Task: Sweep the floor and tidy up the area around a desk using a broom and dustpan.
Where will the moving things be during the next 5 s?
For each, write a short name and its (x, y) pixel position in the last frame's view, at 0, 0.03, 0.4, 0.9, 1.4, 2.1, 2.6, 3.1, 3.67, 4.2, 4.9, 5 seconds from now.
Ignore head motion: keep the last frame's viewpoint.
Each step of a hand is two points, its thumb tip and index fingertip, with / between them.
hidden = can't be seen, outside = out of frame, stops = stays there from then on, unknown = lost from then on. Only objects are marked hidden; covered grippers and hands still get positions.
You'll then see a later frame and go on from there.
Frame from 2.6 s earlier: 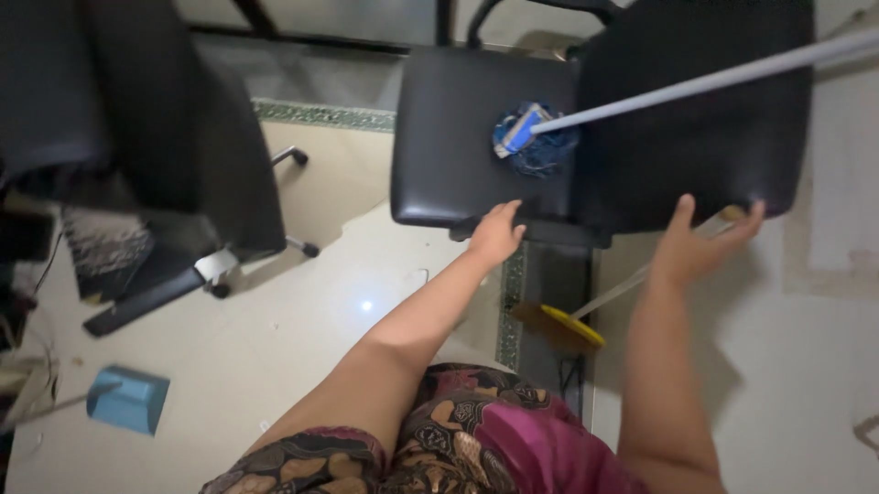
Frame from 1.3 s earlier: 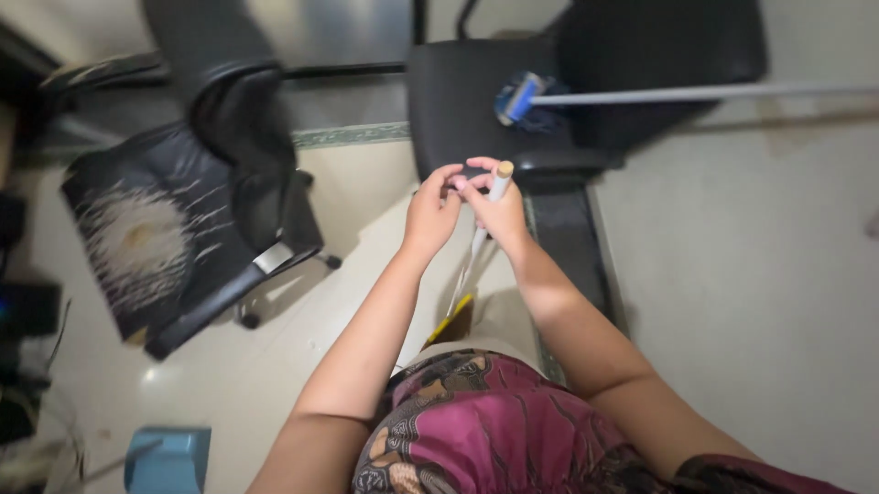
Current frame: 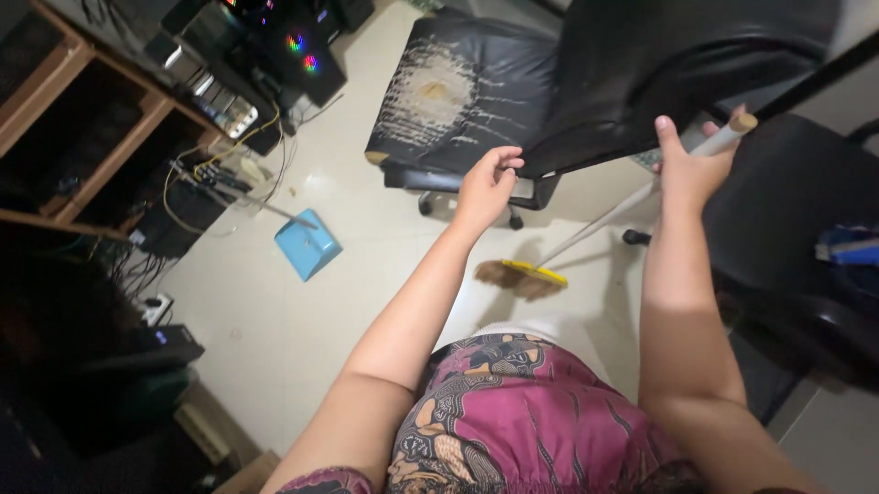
yellow broom with white handle: (604, 222) (600, 218) (575, 211) (609, 266) (601, 316) (601, 332) (537, 318) (477, 316) (413, 304) (371, 269) (403, 259) (405, 247)
black office chair with cracked seat: (549, 103) (549, 103) (535, 95) (552, 131) (588, 160) (604, 168) (610, 182) (605, 173) stops
left hand: (510, 173)/(516, 150) (507, 172)/(512, 150) (474, 181)/(471, 161) (447, 244)/(453, 211) (440, 228)/(458, 199) (456, 245)/(470, 217) (510, 231)/(529, 207) (523, 238)/(548, 233) (542, 179)/(566, 187) (536, 147)/(556, 156) (548, 189)/(564, 204) (541, 195)/(556, 212)
right hand: (660, 130)/(734, 103) (654, 127)/(725, 104) (626, 142)/(703, 144) (654, 214)/(728, 248) (666, 279)/(732, 322) (680, 309)/(744, 354) (603, 315)/(645, 349) (554, 334)/(558, 335) (485, 342)/(491, 349) (433, 302)/(437, 319) (453, 315)/(462, 324) (459, 302)/(467, 313)

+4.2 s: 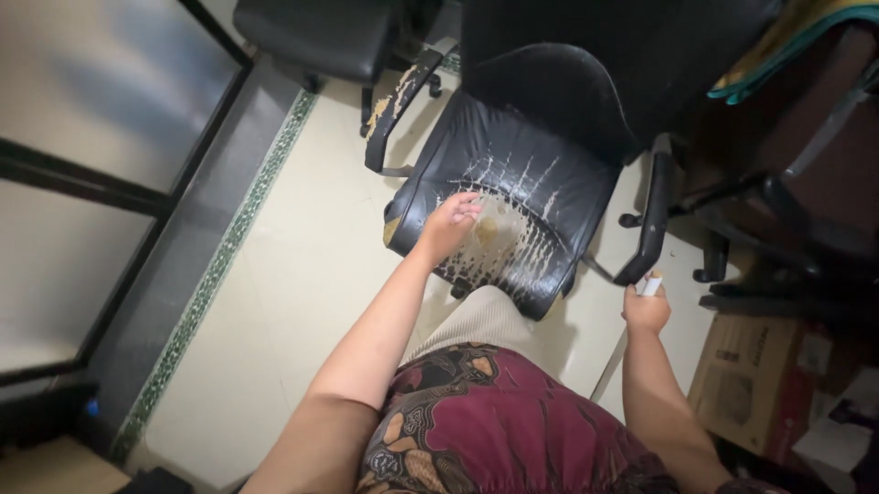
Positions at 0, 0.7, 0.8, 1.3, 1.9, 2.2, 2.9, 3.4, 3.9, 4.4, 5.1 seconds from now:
yellow broom with white handle: (613, 360) (612, 328) (605, 329) (597, 325) (587, 317) (602, 332) (603, 316) (610, 355) (513, 401) (486, 366) (404, 311)
left hand: (475, 218)/(478, 198) (522, 198)/(533, 180) (528, 203)/(540, 186) (527, 195)/(540, 178) (519, 174)/(534, 155) (503, 198)/(518, 180) (549, 256)/(563, 244) (501, 318)/(512, 303) (461, 341)/(472, 326) (340, 358)/(350, 342) (264, 363)/(274, 348)
right hand: (632, 287)/(646, 279) (669, 265)/(674, 254) (659, 262)/(667, 251) (656, 263)/(665, 253) (669, 278)/(679, 264) (676, 299)/(682, 286) (632, 351)/(627, 333) (587, 412)/(604, 397) outside/(538, 478) (474, 437)/(489, 421) (403, 361)/(418, 345)

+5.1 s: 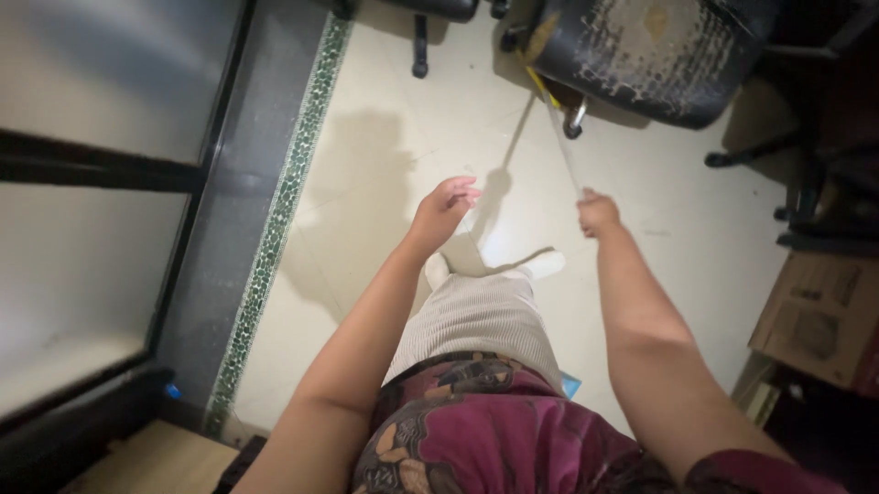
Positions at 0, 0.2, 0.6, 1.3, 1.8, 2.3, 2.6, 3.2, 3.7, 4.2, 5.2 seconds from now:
yellow broom with white handle: (566, 148) (525, 198) (514, 91) (482, 170) (406, 96) (357, 152) (341, 114) outside outside (209, 82) (126, 282)
left hand: (467, 199)/(472, 180) (439, 207)/(443, 188) (433, 187)/(434, 166) (398, 195)/(392, 176) (374, 221)/(368, 203) (334, 217)/(330, 200) (289, 228)/(284, 211) (199, 81)/(192, 64) outside (93, 51)/(82, 51) (161, 389)/(154, 399)
right hand: (578, 204)/(582, 189) (563, 264)/(564, 242) (563, 157)/(564, 138) (578, 195)/(569, 182) (437, 125)/(439, 120) (443, 164)/(437, 150) (399, 154)/(405, 144) (293, 59)/(287, 62) outside (225, 32)/(236, 44) (143, 237)/(146, 238)

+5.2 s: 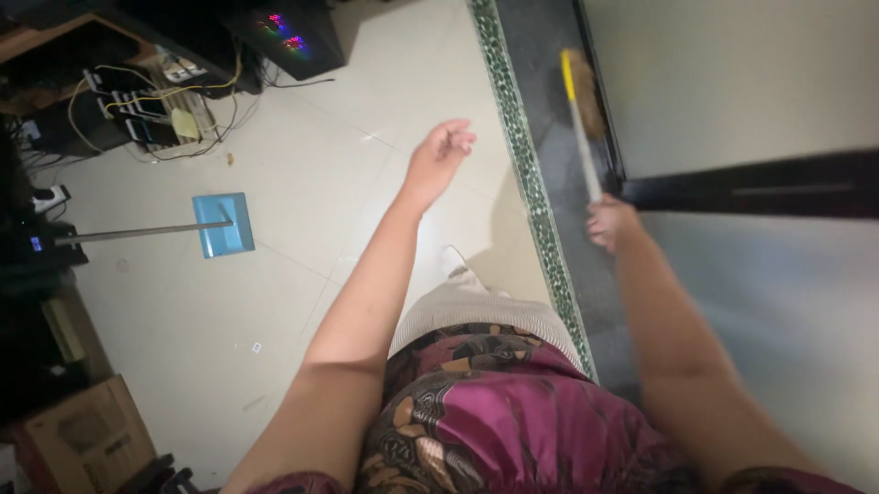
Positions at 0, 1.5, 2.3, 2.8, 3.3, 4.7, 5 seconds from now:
yellow broom with white handle: (584, 151) outside outside outside (447, 15) (484, 128) (474, 167)
left hand: (462, 144)/(465, 124) outside outside (399, 34)/(385, 16) (397, 50)/(385, 35) (400, 196)/(393, 177) (417, 188)/(410, 168)
right hand: (590, 207)/(591, 198) outside outside outside outside (527, 168)/(525, 165) (559, 166)/(555, 161)

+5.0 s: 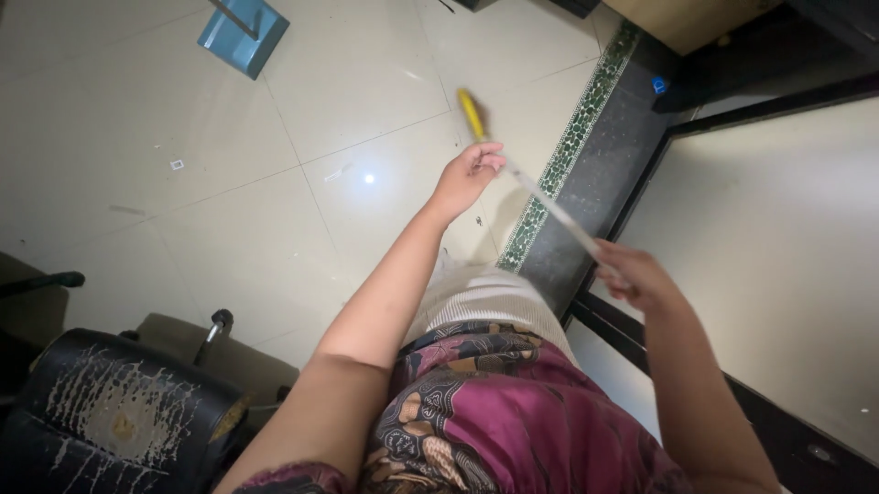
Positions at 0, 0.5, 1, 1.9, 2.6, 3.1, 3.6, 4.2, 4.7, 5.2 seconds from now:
yellow broom with white handle: (536, 192) (534, 224) (439, 222) (372, 220) (368, 216) (414, 216) (508, 135) (607, 35) (686, 48) (684, 64)
small metal clip: (479, 221) (479, 221) (479, 221) (479, 221) (470, 204) (532, 186) (701, 89) outside outside outside
left hand: (492, 169)/(499, 148) (483, 235)/(486, 214) (455, 260)/(461, 254) (450, 253)/(456, 252) (446, 248)/(448, 247) (498, 230)/(500, 232) (609, 147)/(613, 151) (699, 61)/(700, 73) (792, 81)/(808, 40) (719, 68)/(724, 11)
right hand: (601, 251)/(595, 243) (544, 260)/(541, 246) (463, 292)/(450, 265) (478, 224)/(483, 217) (471, 207)/(471, 207) (540, 187)/(533, 186) (706, 92)/(697, 96) outside (713, 69)/(696, 79) (677, 89)/(677, 94)

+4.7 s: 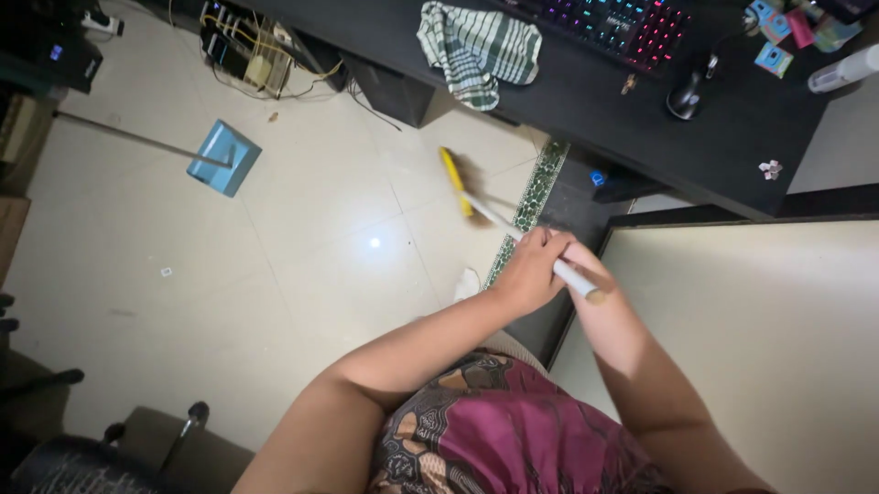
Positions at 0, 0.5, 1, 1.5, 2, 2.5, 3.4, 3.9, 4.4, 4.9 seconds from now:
yellow broom with white handle: (505, 226) (561, 200) (475, 206) (456, 201) (471, 310) (397, 397) (319, 404) (383, 332) (433, 251) (339, 218)
left hand: (566, 273)/(570, 242) (518, 253)/(516, 209) (452, 247)/(438, 211) (405, 283)/(387, 252) (357, 359)/(347, 328) (341, 418)/(339, 390) (272, 396)/(269, 374) (249, 376)/(243, 356) (291, 302)/(282, 288) (273, 244)/(266, 234)
right hand: (550, 229)/(538, 236) (559, 220)/(560, 224) (530, 250)/(525, 238) (474, 259)/(476, 250) (509, 386)/(510, 382) (431, 451)/(428, 446) (347, 432)/(347, 434) (387, 351)/(387, 353) (468, 289)/(464, 285) (389, 227)/(384, 225)

